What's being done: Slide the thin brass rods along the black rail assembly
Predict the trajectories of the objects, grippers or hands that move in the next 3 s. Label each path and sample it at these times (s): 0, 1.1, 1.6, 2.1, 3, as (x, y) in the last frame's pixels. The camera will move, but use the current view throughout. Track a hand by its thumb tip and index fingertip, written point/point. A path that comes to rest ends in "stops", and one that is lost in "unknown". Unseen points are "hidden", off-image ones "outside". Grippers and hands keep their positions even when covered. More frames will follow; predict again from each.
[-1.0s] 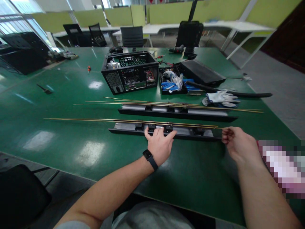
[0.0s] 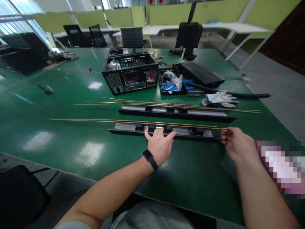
thin brass rod: (137, 123) (140, 123) (167, 125) (158, 124) (138, 122)
right hand: (225, 129)/(225, 129) (229, 129)/(229, 129) (260, 131)/(268, 134) unknown

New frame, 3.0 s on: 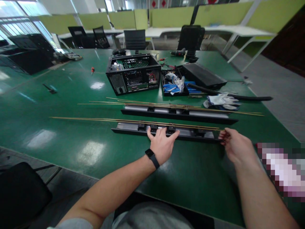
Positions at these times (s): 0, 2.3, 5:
thin brass rod: (140, 123) (154, 122) hidden
left hand: (172, 139)/(178, 132) (170, 134)/(167, 134) (164, 137)/(165, 128)
right hand: (223, 129)/(223, 131) (231, 131)/(232, 133) unknown

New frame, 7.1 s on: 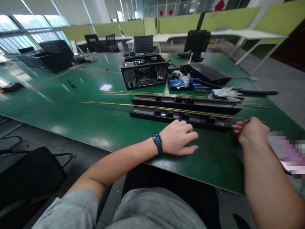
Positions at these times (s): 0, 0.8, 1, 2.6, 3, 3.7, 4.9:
thin brass rod: (175, 111) (175, 111) (176, 111) (178, 117) (177, 116) hidden (173, 111)
left hand: (197, 145)/(191, 139) (179, 128)/(177, 119) (179, 128)/(176, 112) (181, 126)/(176, 111) stops

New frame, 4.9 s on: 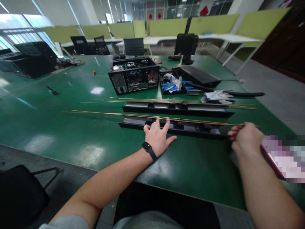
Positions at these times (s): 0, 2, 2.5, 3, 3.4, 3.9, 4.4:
thin brass rod: (166, 118) (162, 119) (175, 121) (164, 119) (147, 118) (157, 119) hidden
left hand: (175, 136)/(168, 120) (170, 130)/(168, 119) stops
right hand: (241, 127)/(239, 125) (240, 127)/(238, 125) (254, 127)/(258, 128) (236, 123)/(239, 125) (223, 122)/(226, 123) (238, 123)/(243, 126) unknown

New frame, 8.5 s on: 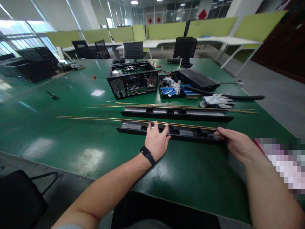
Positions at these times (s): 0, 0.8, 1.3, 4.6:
thin brass rod: (141, 122) (141, 121) hidden (152, 128)
left hand: (169, 135)/(167, 124) (168, 136)/(167, 125) (168, 136)/(167, 125) (189, 155)/(187, 135)

